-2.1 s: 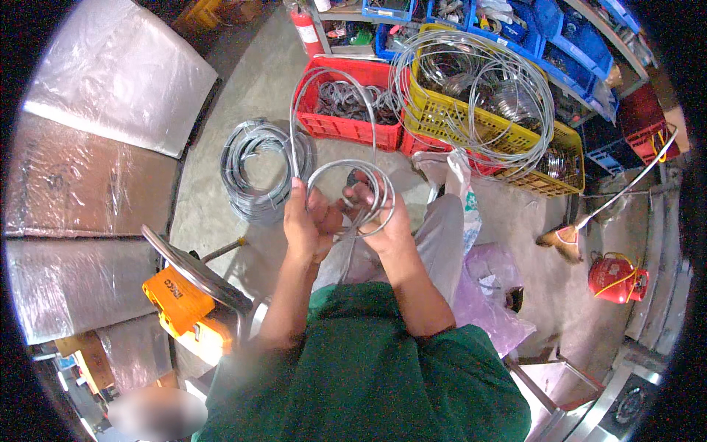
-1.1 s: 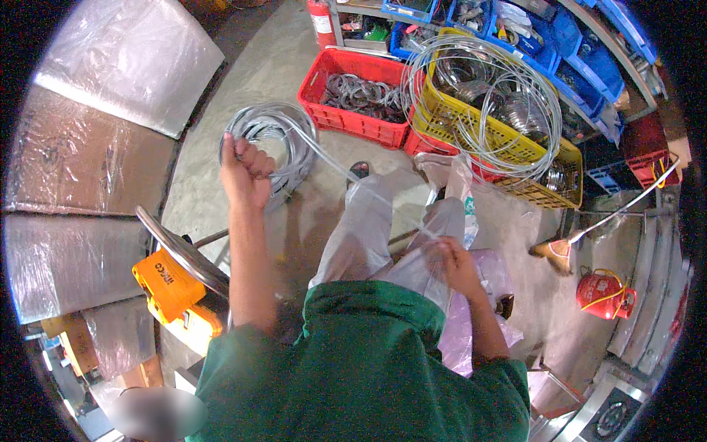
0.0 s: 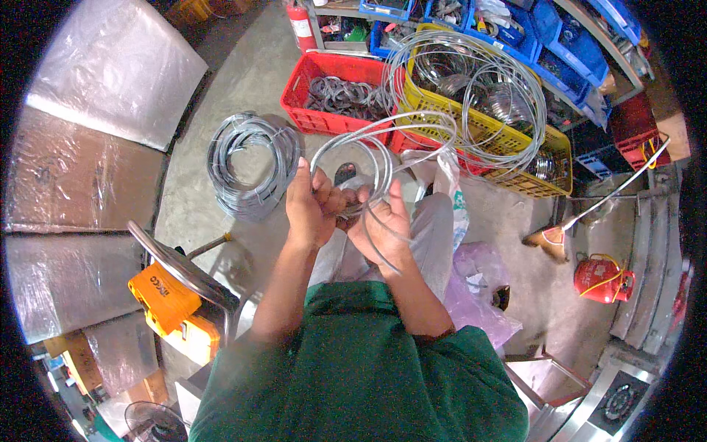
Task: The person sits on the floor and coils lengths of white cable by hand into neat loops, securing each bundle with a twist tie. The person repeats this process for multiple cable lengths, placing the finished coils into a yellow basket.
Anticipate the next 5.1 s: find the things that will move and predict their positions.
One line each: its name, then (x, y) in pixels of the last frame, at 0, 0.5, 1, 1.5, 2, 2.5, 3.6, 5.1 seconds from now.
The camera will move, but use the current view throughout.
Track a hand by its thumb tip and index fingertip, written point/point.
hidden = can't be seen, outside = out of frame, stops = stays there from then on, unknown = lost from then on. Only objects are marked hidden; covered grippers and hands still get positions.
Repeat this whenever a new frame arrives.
small grey-white cable coil: (353, 171) (272, 145) (302, 113) (346, 133) (349, 140) (331, 180) (371, 243) (380, 243)
left hand: (296, 161)/(312, 189) (240, 139)/(256, 158) (239, 123)/(245, 147) (284, 143)/(297, 161) (288, 155)/(319, 165) (287, 161)/(310, 177) (346, 221)/(359, 239) (355, 234)/(373, 245)
right hand: (385, 188)/(365, 197) (383, 241)/(371, 241) (391, 238)/(396, 233) (419, 161)/(406, 156) (366, 174)/(347, 174) (386, 199)/(388, 178) (431, 165)/(412, 170) (470, 161)/(447, 164)

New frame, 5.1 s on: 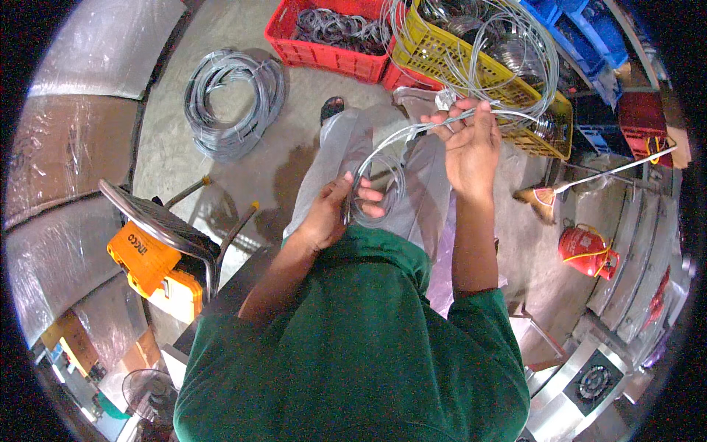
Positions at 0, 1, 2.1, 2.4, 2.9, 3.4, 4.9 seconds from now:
small grey-white cable coil: (378, 186) (405, 225) (391, 198) (390, 203) (393, 184) (361, 157) (350, 137)
left hand: (347, 174)/(367, 187) (376, 213)/(364, 241) (353, 159)/(356, 194) (340, 153)/(339, 190) (346, 130)/(342, 170) (296, 105)/(297, 149) (300, 114)/(319, 138)
right hand: (490, 104)/(463, 103) (565, 71)/(546, 92) (454, 142)/(435, 148) (434, 145)/(444, 146) (454, 96)/(454, 97) (455, 126)/(435, 135) (371, 149)/(343, 142)

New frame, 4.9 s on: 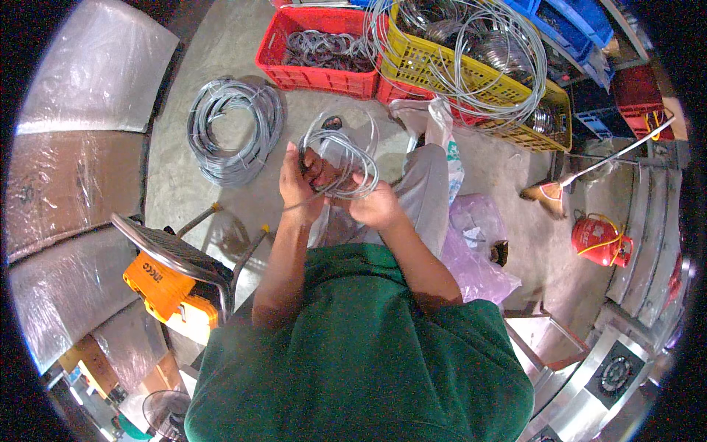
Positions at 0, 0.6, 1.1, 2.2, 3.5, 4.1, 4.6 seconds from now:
small grey-white cable coil: (339, 160) (341, 154) (342, 170) (380, 237) (361, 237) (356, 225) (352, 206)
left hand: (288, 144)/(308, 165) (304, 139)/(324, 158) (330, 156)/(343, 172) (367, 213)/(363, 236) (346, 189)/(343, 221) (345, 161)/(349, 192) (342, 142)/(348, 172)
right hand: (362, 169)/(335, 165) (336, 202)/(342, 179) (349, 197)/(347, 192) (400, 136)/(399, 152) (377, 190)/(374, 190) (396, 150)/(379, 157) (372, 178)/(355, 171)

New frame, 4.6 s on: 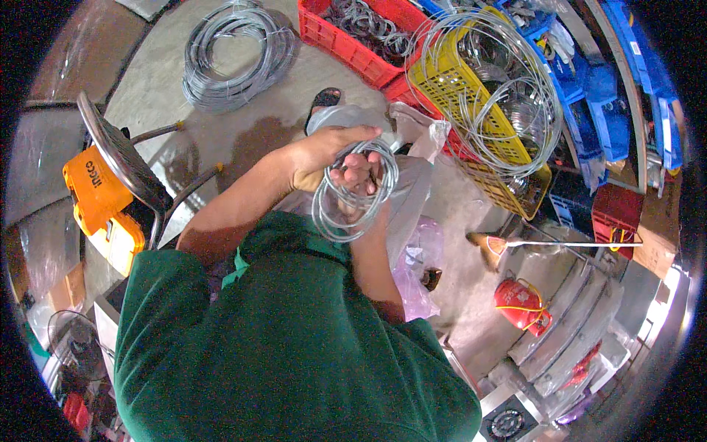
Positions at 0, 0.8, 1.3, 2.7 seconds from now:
small grey-white cable coil: (353, 190) (362, 186) (371, 182) hidden
left hand: (377, 125)/(370, 156) (369, 145)/(365, 178) (331, 125)/(338, 137) (323, 150)/(312, 151)
right hand: (382, 171)/(370, 158) (401, 171)/(365, 167) (385, 160)/(378, 167) (547, 116)/(548, 121)

